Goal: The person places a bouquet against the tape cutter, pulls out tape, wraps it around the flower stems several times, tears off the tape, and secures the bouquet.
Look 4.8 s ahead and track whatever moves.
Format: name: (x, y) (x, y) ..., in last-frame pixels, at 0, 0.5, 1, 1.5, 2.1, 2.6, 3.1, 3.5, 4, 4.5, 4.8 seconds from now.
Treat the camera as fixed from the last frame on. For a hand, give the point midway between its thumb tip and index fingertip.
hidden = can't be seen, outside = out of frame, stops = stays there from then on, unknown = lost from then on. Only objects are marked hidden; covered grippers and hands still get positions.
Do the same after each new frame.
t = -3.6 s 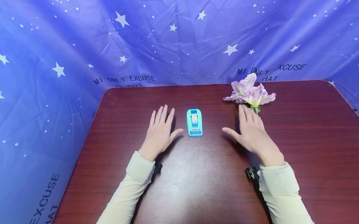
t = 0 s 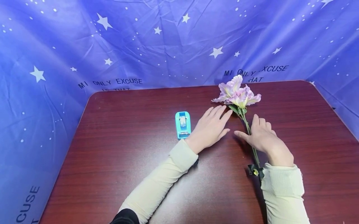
left hand: (235, 120) (243, 121) (247, 121) (249, 122) (251, 121) (254, 122) (256, 123) (254, 127) stops
right hand: (251, 123) (252, 133) (253, 135) (254, 135) (254, 140) (254, 141) (255, 142) stops

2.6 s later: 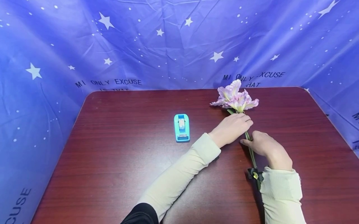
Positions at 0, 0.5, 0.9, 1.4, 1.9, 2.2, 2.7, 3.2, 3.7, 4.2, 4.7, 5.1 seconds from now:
bouquet of pink-purple flowers: (238, 112) (239, 112) (239, 112) (238, 113) (238, 112) (239, 112) (239, 111) (239, 110) (239, 109) (236, 107) (233, 107) (231, 106)

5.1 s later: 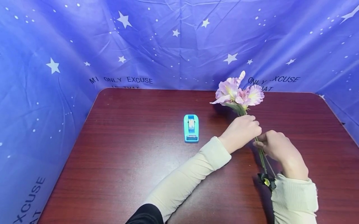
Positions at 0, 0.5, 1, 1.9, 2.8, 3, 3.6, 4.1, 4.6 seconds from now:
bouquet of pink-purple flowers: (242, 109) (242, 109) (239, 109) (235, 109) (229, 109) (228, 110) (220, 111) (214, 110) (210, 112)
left hand: (259, 133) (260, 133) (258, 133) (255, 132) (254, 132) (252, 131) (246, 126) (242, 126) (237, 125)
right hand: (260, 147) (260, 146) (258, 144) (255, 142) (254, 138) (254, 137) (250, 136) (246, 136) (243, 134)

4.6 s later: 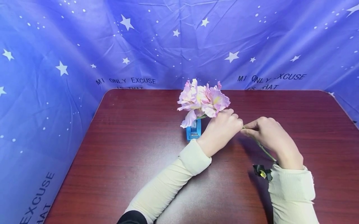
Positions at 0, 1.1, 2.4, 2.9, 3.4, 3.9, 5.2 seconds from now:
bouquet of pink-purple flowers: (211, 111) (197, 115) (185, 122) (179, 125) (175, 128) (171, 130) (163, 136)
left hand: (238, 124) (225, 125) (213, 130) (209, 131) (205, 133) (200, 132) (189, 137)
right hand: (245, 132) (235, 131) (225, 134) (221, 135) (219, 136) (216, 137) (212, 140)

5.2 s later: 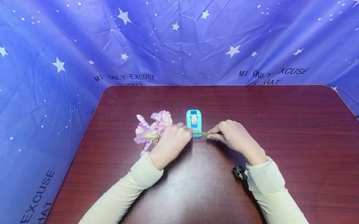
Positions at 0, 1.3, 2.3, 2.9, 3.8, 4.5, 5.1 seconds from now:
right hand: (213, 137) (212, 140) (212, 139) (209, 137) (204, 133) (201, 130) (202, 128)

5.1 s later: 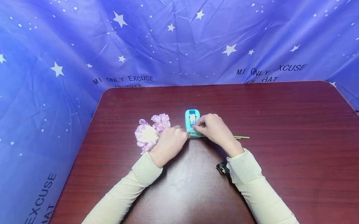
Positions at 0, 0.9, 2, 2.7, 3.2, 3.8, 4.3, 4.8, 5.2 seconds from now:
right hand: (200, 127) (201, 128) (200, 130) (201, 133) (201, 135) (199, 137) (200, 139) stops

